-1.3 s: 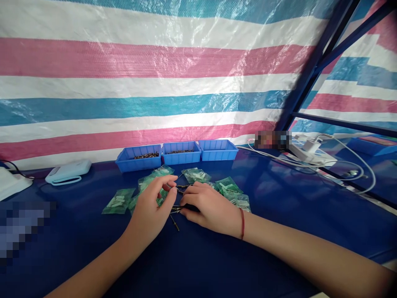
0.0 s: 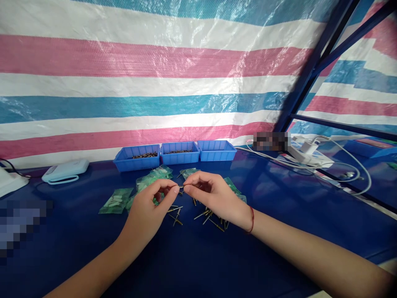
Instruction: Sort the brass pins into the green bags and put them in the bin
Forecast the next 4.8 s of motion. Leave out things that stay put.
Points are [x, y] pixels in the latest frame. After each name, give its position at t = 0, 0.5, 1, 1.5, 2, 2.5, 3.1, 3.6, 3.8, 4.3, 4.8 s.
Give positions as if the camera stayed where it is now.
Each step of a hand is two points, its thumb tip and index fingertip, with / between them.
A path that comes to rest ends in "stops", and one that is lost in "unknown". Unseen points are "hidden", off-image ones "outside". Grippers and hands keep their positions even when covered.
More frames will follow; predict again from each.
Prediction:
brass pin: hidden hidden hidden hidden hidden [186, 184] [184, 187] [175, 175] [181, 139] hidden hidden
left hand: [177, 188]/[177, 188] [176, 187]/[176, 184] [177, 190]/[180, 189] [169, 189]/[175, 185] [170, 192]/[178, 189] [175, 199]/[188, 195] [179, 193]/[187, 195] [176, 189]/[176, 179] [172, 187]/[166, 167] [158, 181]/[153, 161] [171, 185]/[180, 182]
right hand: [184, 188]/[184, 189] [182, 191]/[178, 190] [187, 184]/[183, 183] [192, 156]/[187, 153] [192, 204]/[188, 207] [187, 181]/[181, 179] [187, 182]/[184, 178] [182, 175]/[179, 174] [184, 146]/[179, 143] [166, 231]/[167, 220] [182, 212]/[179, 216]

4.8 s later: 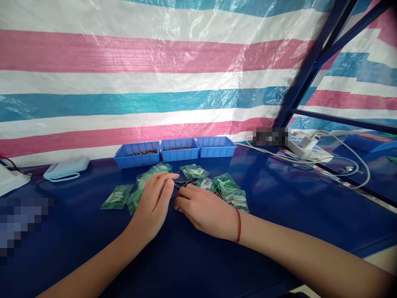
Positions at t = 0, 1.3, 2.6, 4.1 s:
brass pin: hidden [187, 206] [184, 193] hidden
left hand: [170, 180]/[180, 178] [177, 185]/[182, 188] [181, 197]/[183, 195] [189, 209]/[189, 214]
right hand: [182, 207]/[179, 210] [183, 171]/[179, 167] [185, 194]/[184, 197] [197, 210]/[195, 211]

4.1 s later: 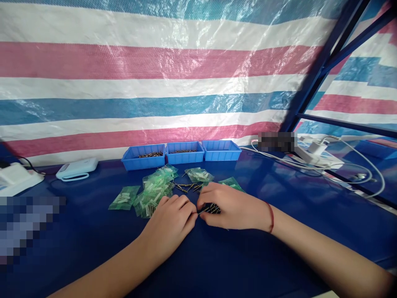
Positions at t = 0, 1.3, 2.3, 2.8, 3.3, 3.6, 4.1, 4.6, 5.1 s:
brass pin: [200, 212] [189, 194] [188, 187] hidden hidden hidden hidden hidden hidden
brass pin: hidden [204, 211] [204, 211] [204, 211] [202, 208] [201, 207] [201, 196] [195, 195] [194, 194]
left hand: [194, 213]/[194, 218] [184, 193]/[186, 194] [184, 191]/[185, 193] [196, 215]/[205, 214] [194, 207]/[200, 210] [195, 208]/[199, 208] [192, 197]/[194, 200] [189, 195]/[190, 197] [189, 194]/[192, 198]
right hand: [202, 214]/[201, 215] [188, 199]/[186, 198] [193, 186]/[192, 184] [194, 150]/[190, 146] [205, 210]/[202, 213] [203, 205]/[201, 210] [198, 196]/[198, 195] [197, 196]/[193, 204] [195, 200]/[193, 200]

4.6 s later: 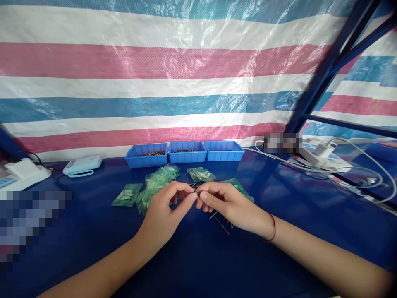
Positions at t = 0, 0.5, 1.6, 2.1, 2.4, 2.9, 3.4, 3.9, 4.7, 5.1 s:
brass pin: hidden hidden [215, 211] [207, 213] [206, 213] [203, 196] [201, 191] [199, 191] hidden hidden
brass pin: hidden hidden hidden hidden hidden [212, 212] [212, 212] [212, 212] [212, 212] [205, 207]
left hand: [191, 194]/[192, 195] [191, 192]/[194, 196] [210, 229]/[217, 224] [203, 216]/[207, 217] [203, 216]/[206, 218] [201, 203]/[203, 202] [195, 195]/[197, 192] [194, 195]/[197, 194] [193, 204]/[199, 207] [195, 207]/[202, 211]
right hand: [199, 194]/[195, 203] [197, 198]/[194, 198] [208, 189]/[202, 192] [215, 215]/[211, 214] [210, 210]/[209, 214] [209, 192]/[203, 192] [205, 193]/[203, 197] [204, 193]/[202, 196] [202, 158]/[196, 156] [209, 207]/[205, 208]

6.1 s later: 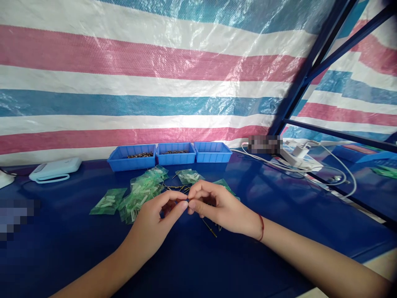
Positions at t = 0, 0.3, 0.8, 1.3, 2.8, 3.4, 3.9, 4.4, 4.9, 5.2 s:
brass pin: hidden hidden hidden [188, 209] [188, 209] [189, 211] [188, 206] [188, 201] stops
left hand: [184, 204]/[187, 203] [181, 198]/[183, 201] [181, 199]/[183, 200] [179, 198]/[183, 195] [176, 207]/[184, 208] [183, 216]/[187, 214] [183, 206]/[185, 209] [182, 201]/[184, 203] [181, 201]/[183, 202] [180, 198]/[182, 199]
right hand: [188, 204]/[189, 202] [185, 210]/[187, 205] [187, 203]/[183, 203] [185, 202]/[184, 201] [183, 146]/[180, 144] [193, 210]/[189, 213] [192, 206]/[187, 209] [190, 207]/[189, 208] [188, 206]/[187, 207] [188, 206]/[184, 207]

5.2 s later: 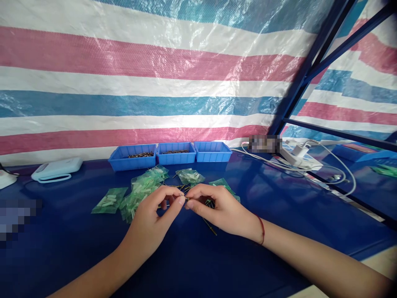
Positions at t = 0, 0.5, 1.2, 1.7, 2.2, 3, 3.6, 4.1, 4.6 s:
left hand: [180, 197]/[183, 198] [180, 198]/[184, 198] [180, 198]/[185, 198] [179, 197]/[182, 195] [166, 194]/[166, 185] [168, 195]/[174, 185] [173, 192]/[177, 194] [171, 189]/[173, 184] [170, 188]/[173, 184]
right hand: [189, 204]/[184, 205] [187, 204]/[184, 209] [184, 204]/[184, 207] [192, 196]/[190, 194] [186, 146]/[182, 145] [173, 195]/[173, 196] [180, 191]/[176, 191] [178, 187]/[178, 188] [174, 189]/[172, 193]

